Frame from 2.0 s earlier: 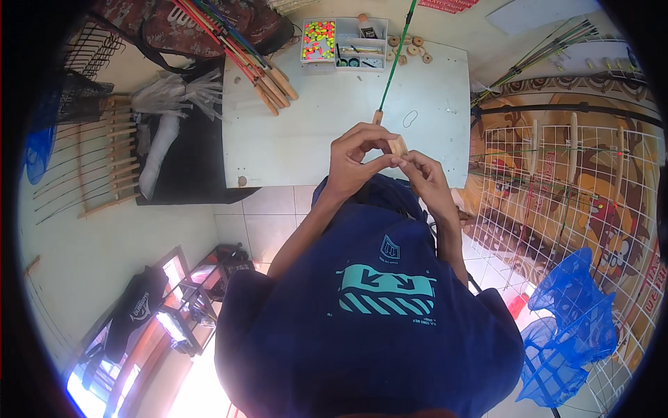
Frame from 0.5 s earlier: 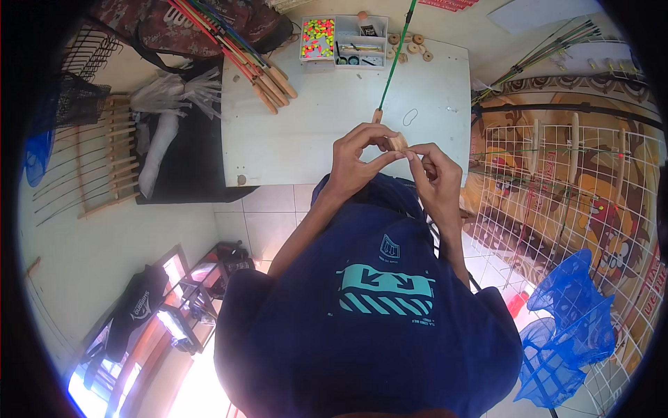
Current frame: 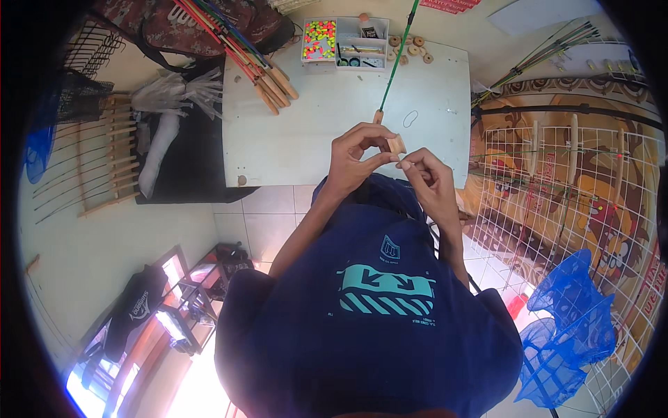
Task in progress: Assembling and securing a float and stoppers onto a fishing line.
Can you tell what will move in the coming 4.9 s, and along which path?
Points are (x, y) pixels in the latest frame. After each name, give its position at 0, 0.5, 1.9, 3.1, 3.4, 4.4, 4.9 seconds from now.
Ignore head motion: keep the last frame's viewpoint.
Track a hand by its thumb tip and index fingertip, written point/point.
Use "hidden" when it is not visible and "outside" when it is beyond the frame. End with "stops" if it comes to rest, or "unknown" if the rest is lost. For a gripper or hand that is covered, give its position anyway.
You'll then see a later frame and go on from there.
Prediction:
small round wooden spool of fishing line: (397, 144) (401, 160) (397, 151) (391, 148) (382, 173) (364, 185) (238, 127)
left hand: (395, 156)/(393, 134) (393, 174)/(401, 148) (393, 164)/(398, 139) (388, 160)/(387, 130) (375, 183)/(383, 158) (360, 190)/(364, 172) (234, 136)/(238, 114)
right hand: (405, 165)/(402, 168) (407, 151)/(406, 156) (405, 161)/(408, 161) (393, 189)/(392, 186) (396, 166)/(395, 163) (375, 172)/(374, 168) (384, 161)/(382, 164)

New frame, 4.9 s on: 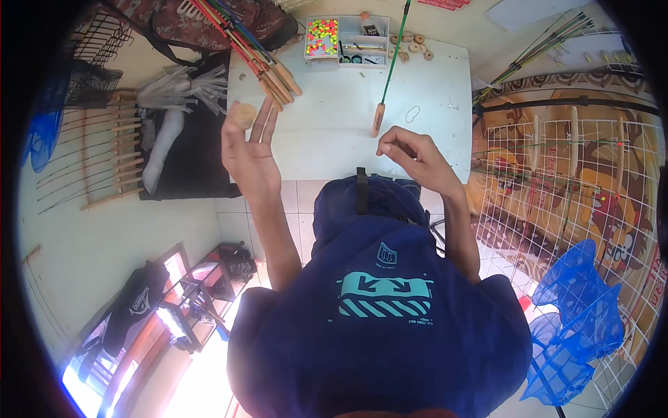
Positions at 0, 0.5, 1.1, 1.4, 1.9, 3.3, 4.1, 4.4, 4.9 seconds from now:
small round wooden spool of fishing line: (242, 115) (160, 130) (118, 209) (135, 196) (387, 132) (159, 175) (311, 124) (335, 116) (332, 101)
left hand: (238, 122)/(243, 103) (145, 144)/(150, 118) (98, 219)/(93, 206) (123, 195)/(121, 185) (384, 125)/(389, 91) (155, 180)/(156, 168) (306, 126)/(311, 111) (334, 129)/(331, 102) (331, 110)/(325, 88)
right hand: (385, 149)/(384, 153) (410, 132)/(406, 134) (458, 111)/(444, 90) (454, 101)/(447, 99) (459, 106)/(447, 106) (475, 92)/(471, 81) (399, 110)/(393, 94) (344, 130)/(347, 85) (356, 155)/(346, 156)

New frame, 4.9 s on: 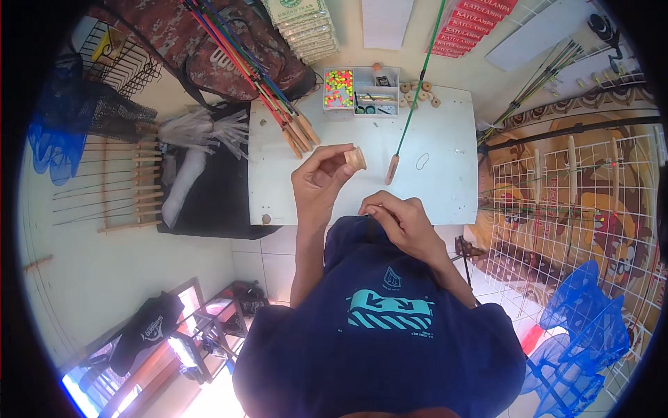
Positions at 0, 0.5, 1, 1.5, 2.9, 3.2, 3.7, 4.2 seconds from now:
small round wooden spool of fishing line: (355, 160) (394, 201) (397, 203) (402, 198) (391, 209) (375, 193) (363, 190) (359, 190)
left hand: (354, 168)/(349, 147) (389, 203)/(391, 185) (396, 207)/(397, 190) (400, 209)/(398, 185) (385, 207)/(389, 194) (370, 197)/(373, 183) (358, 198)/(358, 183) (358, 197)/(357, 184)
right hand: (376, 208)/(368, 208) (403, 188)/(399, 183) (416, 190)/(411, 191) (414, 217)/(408, 217) (404, 194)/(402, 193) (377, 230)/(376, 231) (369, 230)/(369, 228) (371, 221)/(372, 218)

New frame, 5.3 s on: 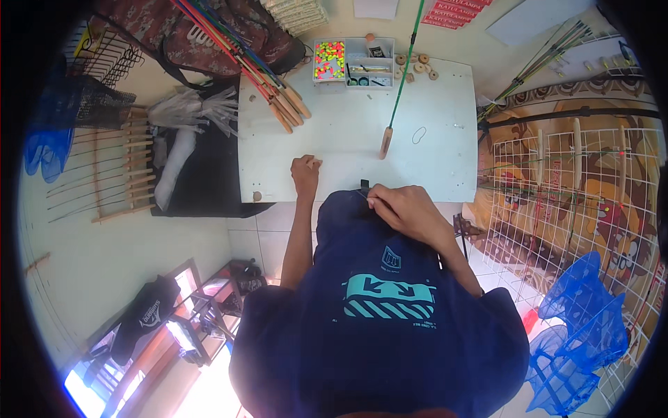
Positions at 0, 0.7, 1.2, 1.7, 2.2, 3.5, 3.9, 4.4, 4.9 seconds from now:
left hand: (319, 160)/(314, 156) (343, 153)/(347, 136) (326, 144)/(328, 145) (263, 135)/(265, 139) (249, 152)/(250, 157) (374, 105)/(373, 108) (316, 99)/(311, 99) (286, 103)/(285, 108) (290, 129)/(286, 125)
right hand: (375, 202)/(376, 199) (375, 180)/(379, 179) (401, 158)/(400, 157) (430, 147)/(430, 144) (491, 116)/(490, 111) (462, 97)/(458, 91) (494, 94)/(495, 95) (545, 75)/(539, 79) (520, 86)/(513, 81)

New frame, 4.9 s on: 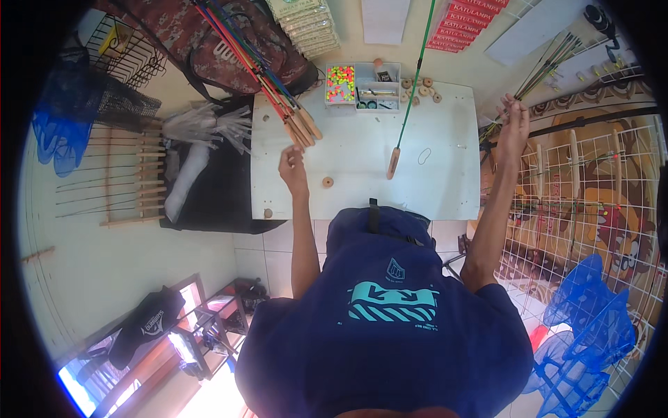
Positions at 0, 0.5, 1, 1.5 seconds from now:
small round wooden spool of fishing line: (328, 182) (331, 180) (361, 173) (340, 161)
left hand: (302, 149)/(298, 146) (339, 185)/(333, 173) (361, 190)/(359, 162) (346, 176)/(340, 150)
right hand: (516, 104)/(510, 100) (481, 129)/(484, 126) (369, 159)/(356, 150) (446, 152)/(441, 173)

